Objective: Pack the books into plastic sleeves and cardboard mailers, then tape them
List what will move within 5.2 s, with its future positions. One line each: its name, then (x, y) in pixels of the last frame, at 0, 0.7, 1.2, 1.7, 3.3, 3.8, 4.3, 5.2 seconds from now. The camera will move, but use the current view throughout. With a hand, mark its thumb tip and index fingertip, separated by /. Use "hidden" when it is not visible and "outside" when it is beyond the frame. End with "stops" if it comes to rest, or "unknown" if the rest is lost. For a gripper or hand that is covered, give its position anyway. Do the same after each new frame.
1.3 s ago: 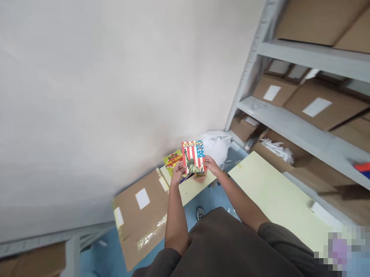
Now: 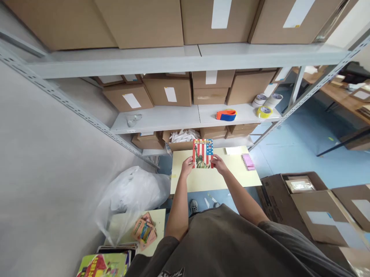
American flag cover book: (203, 154) (201, 157) (201, 153) (203, 146) (192, 160) (180, 161) stops
left hand: (195, 162)/(193, 157) (198, 165)/(196, 161) (199, 158)/(199, 153) (206, 157)/(203, 149) (189, 171)/(190, 167) (180, 170)/(181, 165) (187, 153)/(187, 149) (212, 140)/(210, 134)
right hand: (209, 161)/(210, 157) (206, 163)/(206, 162) (205, 160)/(207, 154) (205, 161)/(204, 154) (197, 163)/(195, 163) (187, 162)/(187, 159) (203, 154)/(203, 150) (226, 118)/(225, 112)

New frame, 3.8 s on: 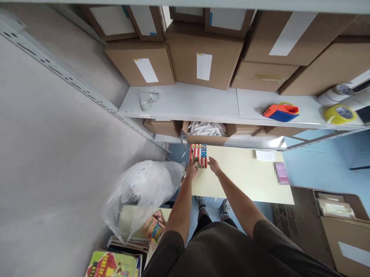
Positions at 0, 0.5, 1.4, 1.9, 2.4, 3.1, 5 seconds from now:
orange and blue tape dispenser: (281, 112) (281, 112) (279, 110) (276, 113) (276, 151) (264, 175) (266, 181)
left hand: (199, 167)/(199, 162) (213, 155)/(214, 148) (256, 147)/(254, 137) (250, 145)/(249, 135) (245, 147)/(246, 139) (247, 175)/(248, 169) (159, 199)/(158, 197)
right hand: (208, 160)/(207, 156) (235, 160)/(234, 153) (280, 116)/(280, 106) (275, 120)/(274, 112) (274, 160)/(274, 152) (266, 181)/(261, 178) (142, 189)/(140, 181)

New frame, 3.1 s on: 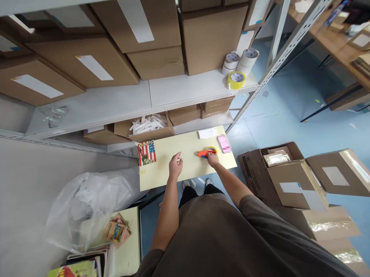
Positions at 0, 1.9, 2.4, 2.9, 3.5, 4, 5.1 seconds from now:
translucent plastic sleeve: hidden hidden hidden hidden (72, 231) (41, 251) (69, 195)
left hand: (180, 158)/(181, 152) (108, 207)/(110, 206) (103, 207)/(102, 206) (96, 213)/(94, 209) (81, 226)/(82, 222) unknown
right hand: (209, 157)/(207, 155) (80, 205)/(80, 198) (97, 205)/(97, 199) (91, 211)/(93, 204) (86, 218)/(86, 214) (64, 240)/(56, 221) (140, 160)/(136, 151)

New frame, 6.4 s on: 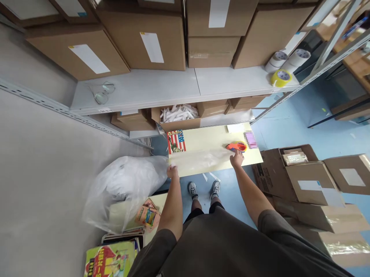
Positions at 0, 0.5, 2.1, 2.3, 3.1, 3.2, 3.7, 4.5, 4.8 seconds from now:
American flag cover book: (176, 142) (176, 142) (176, 142) (176, 142) (171, 141) (171, 141) (187, 161) (188, 160) (194, 155)
translucent plastic sleeve: (201, 160) (202, 164) (209, 160) (211, 159) stops
left hand: (174, 164)/(172, 166) (179, 168)/(174, 166) (197, 167)/(188, 159) (180, 156)/(173, 152) (167, 148)/(167, 144) (168, 149)/(167, 144) (182, 168)/(182, 165) (183, 168)/(182, 167) (194, 165)/(194, 165)
right hand: (232, 156)/(232, 151) (214, 168)/(214, 161) (212, 158)/(211, 150) (196, 145)/(196, 140) (179, 145)/(181, 139) (180, 146)/(183, 140) (194, 164)/(194, 164) (191, 167)/(189, 162) (191, 160)/(192, 159)

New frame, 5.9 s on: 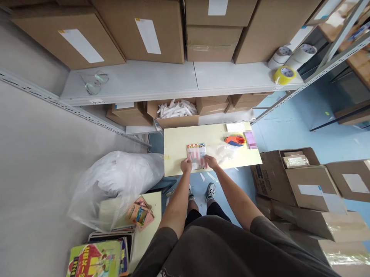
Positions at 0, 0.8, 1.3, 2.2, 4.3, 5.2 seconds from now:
American flag cover book: (197, 156) (195, 153) (202, 155) (202, 156) (172, 139) (175, 140)
translucent plastic sleeve: (206, 156) (205, 157) (207, 156) (206, 157) (172, 141) (176, 143)
left hand: (191, 161)/(191, 160) (196, 158)/(194, 156) stops

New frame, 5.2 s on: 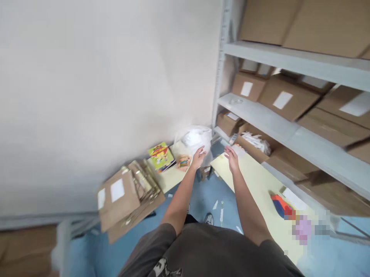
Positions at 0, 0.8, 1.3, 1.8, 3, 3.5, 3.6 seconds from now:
flat cardboard mailer with white label: (119, 197) (103, 208) (101, 211) (110, 187) (248, 157) (248, 167) (252, 169)
left hand: (206, 152)/(205, 146) (111, 211)/(107, 207) (99, 225)/(97, 221) (108, 202)/(110, 191) (236, 155)/(237, 153) (249, 172)/(246, 169) unknown
right hand: (228, 151)/(226, 147) (125, 189)/(128, 183) (122, 207)/(124, 197) (142, 186)/(145, 182) (258, 172)/(258, 174) (243, 188)/(250, 180) (248, 190)/(252, 182)

